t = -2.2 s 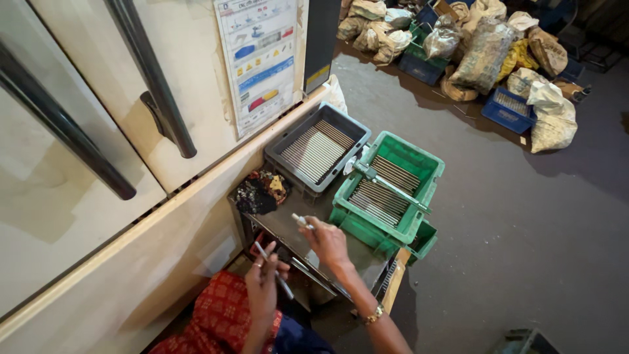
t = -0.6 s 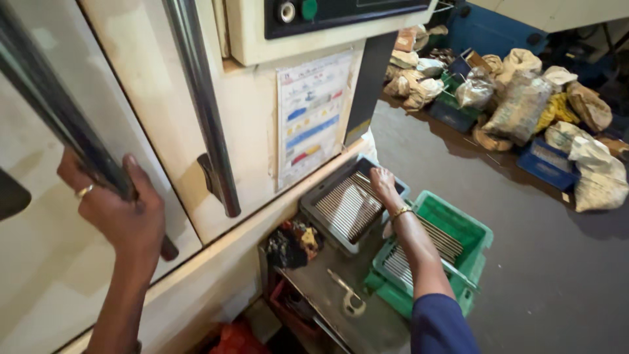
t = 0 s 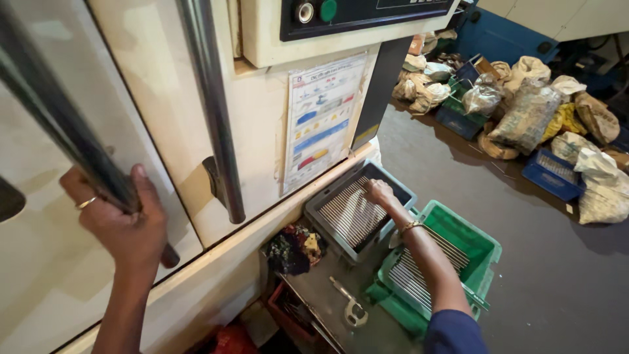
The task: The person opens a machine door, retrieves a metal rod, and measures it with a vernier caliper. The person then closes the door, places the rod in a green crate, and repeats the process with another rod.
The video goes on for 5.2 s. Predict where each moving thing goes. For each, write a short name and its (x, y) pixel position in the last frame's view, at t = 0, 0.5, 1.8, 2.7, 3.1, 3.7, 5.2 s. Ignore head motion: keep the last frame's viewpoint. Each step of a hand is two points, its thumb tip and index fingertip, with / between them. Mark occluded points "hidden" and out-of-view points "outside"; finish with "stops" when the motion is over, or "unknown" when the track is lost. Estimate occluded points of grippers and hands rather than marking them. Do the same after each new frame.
left hand: (136, 169)/(103, 167) (161, 173)/(150, 171) (163, 182)/(155, 185) (172, 188)/(166, 185) (175, 190)/(167, 192) (181, 193)/(174, 198) (168, 190)/(157, 196)
right hand: (362, 189)/(362, 183) (369, 262)/(369, 255) (411, 270)/(409, 272) (418, 267)/(415, 270) (420, 272)/(415, 266) (417, 267)/(416, 267) (419, 274)/(419, 276)

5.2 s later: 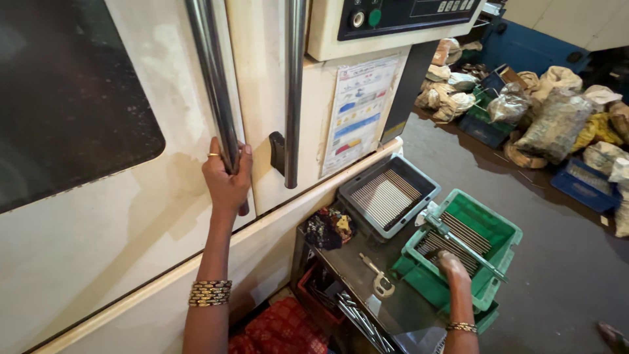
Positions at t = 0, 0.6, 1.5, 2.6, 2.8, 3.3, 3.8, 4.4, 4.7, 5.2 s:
right hand: (437, 256)/(437, 259) (436, 257)/(436, 260) (437, 257)/(437, 258) (437, 252)/(436, 256) (438, 251)/(436, 256) (435, 250)/(434, 255) (427, 244)/(430, 244) (425, 253)/(431, 247) (420, 252)/(419, 246) (419, 248)/(422, 242)

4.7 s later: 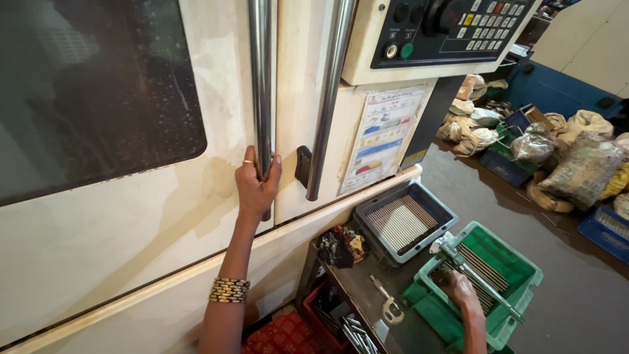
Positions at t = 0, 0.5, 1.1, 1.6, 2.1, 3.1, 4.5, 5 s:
right hand: (435, 280)/(434, 274) (434, 276)/(437, 270) (442, 263)/(451, 268) (438, 264)/(449, 276) (443, 261)/(447, 278) (441, 263)/(447, 273) stops

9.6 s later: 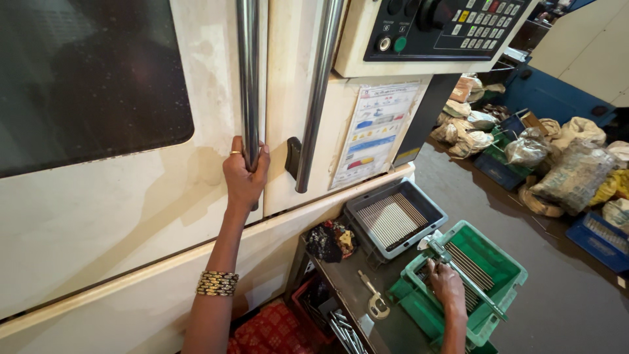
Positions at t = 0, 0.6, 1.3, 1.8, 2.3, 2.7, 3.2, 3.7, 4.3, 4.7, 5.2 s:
sliding machine door with window: (140, 137) (140, 137) (140, 137) (140, 137) (140, 137) (140, 137) (140, 137) (140, 137) (140, 137) (79, 151) outside
left hand: (266, 147)/(259, 150) (265, 147)/(258, 150) (266, 147)/(258, 151) (265, 147)/(259, 151) (265, 147)/(258, 150) (265, 147)/(257, 150) (266, 142)/(260, 154) (268, 141)/(254, 162) (266, 137)/(253, 161) (231, 148)/(220, 171) (100, 132)/(95, 157)
right hand: (429, 260)/(434, 273) (429, 260)/(434, 274) (428, 259)/(435, 271) (428, 259)/(434, 271) (428, 259)/(433, 271) (427, 258)/(435, 269) (427, 258)/(434, 271) (429, 257)/(432, 274) (429, 259)/(433, 273) (425, 264)/(429, 266) (439, 269)/(445, 279)

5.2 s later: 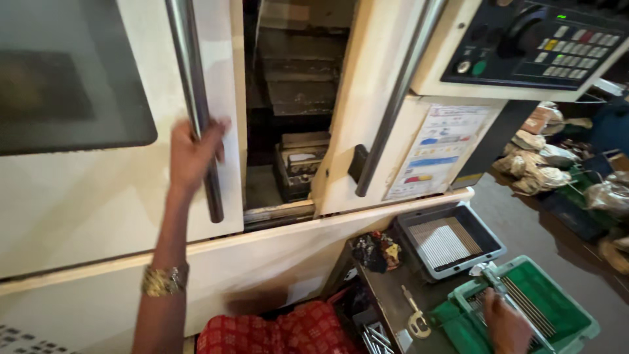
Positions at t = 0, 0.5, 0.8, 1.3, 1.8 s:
sliding machine door with window: (103, 138) (12, 148) outside outside outside
thin metal rod: (496, 300) (361, 229) (249, 150) (211, 83) (235, 84)
thin metal rod: hidden hidden (165, 65) (181, 69) (201, 68)
left hand: (228, 119)/(219, 137) (112, 78)/(96, 116) (81, 84)/(66, 124) (53, 88)/(51, 125) (51, 89)/(47, 124)
right hand: (489, 292)/(494, 304) (370, 222)/(357, 231) (260, 144)/(249, 149) (202, 69)/(196, 73) (229, 65)/(220, 71)

